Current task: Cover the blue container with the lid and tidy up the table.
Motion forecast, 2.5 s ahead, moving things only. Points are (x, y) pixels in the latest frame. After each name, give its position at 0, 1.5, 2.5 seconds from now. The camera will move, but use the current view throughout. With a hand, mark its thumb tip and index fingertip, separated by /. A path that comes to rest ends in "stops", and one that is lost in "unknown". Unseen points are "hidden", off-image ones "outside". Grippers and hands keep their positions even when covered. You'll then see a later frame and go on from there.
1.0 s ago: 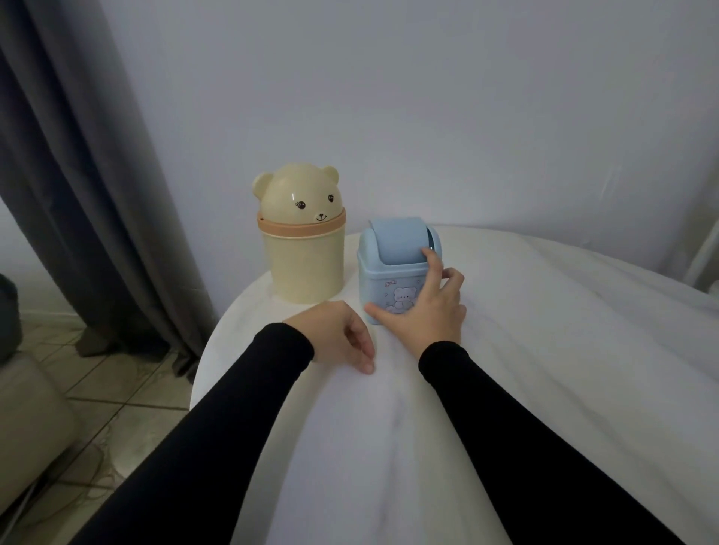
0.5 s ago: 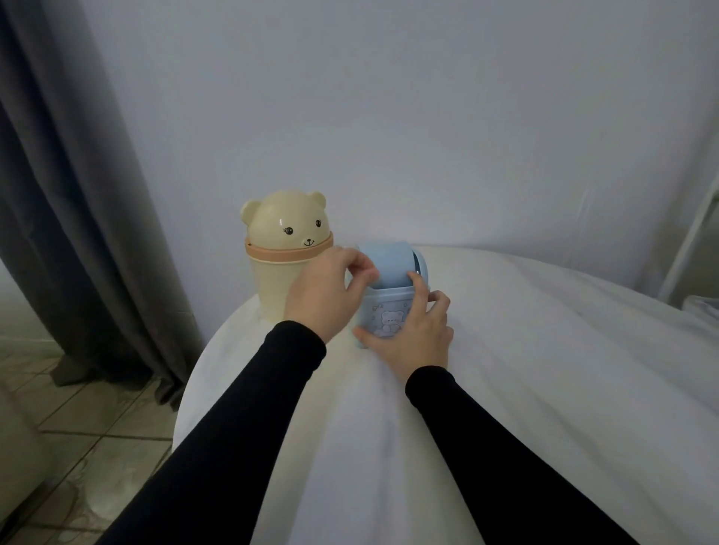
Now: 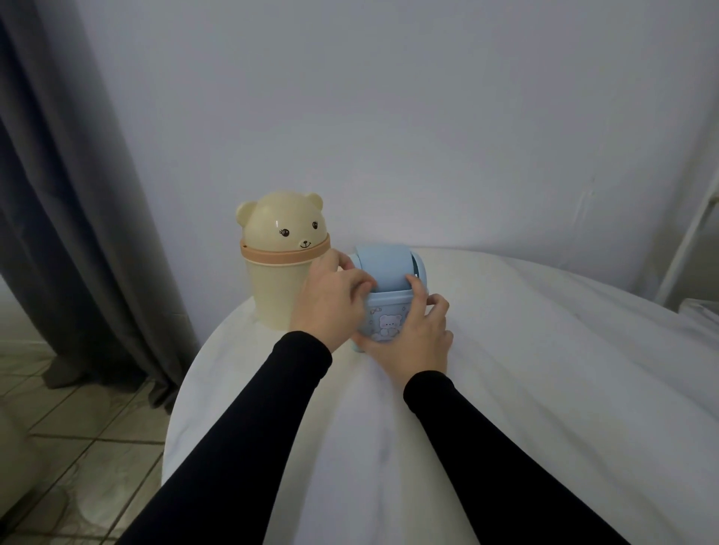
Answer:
small blue swing-lid bin: (389, 294) (488, 282) (489, 262)
cream bear-shaped bin: (284, 260) (406, 258) (425, 241)
left hand: (364, 278)/(370, 280) (431, 296)/(374, 254) (447, 275)/(386, 237)
right hand: (353, 334)/(410, 278) (450, 304)/(532, 261) (454, 283)/(524, 241)

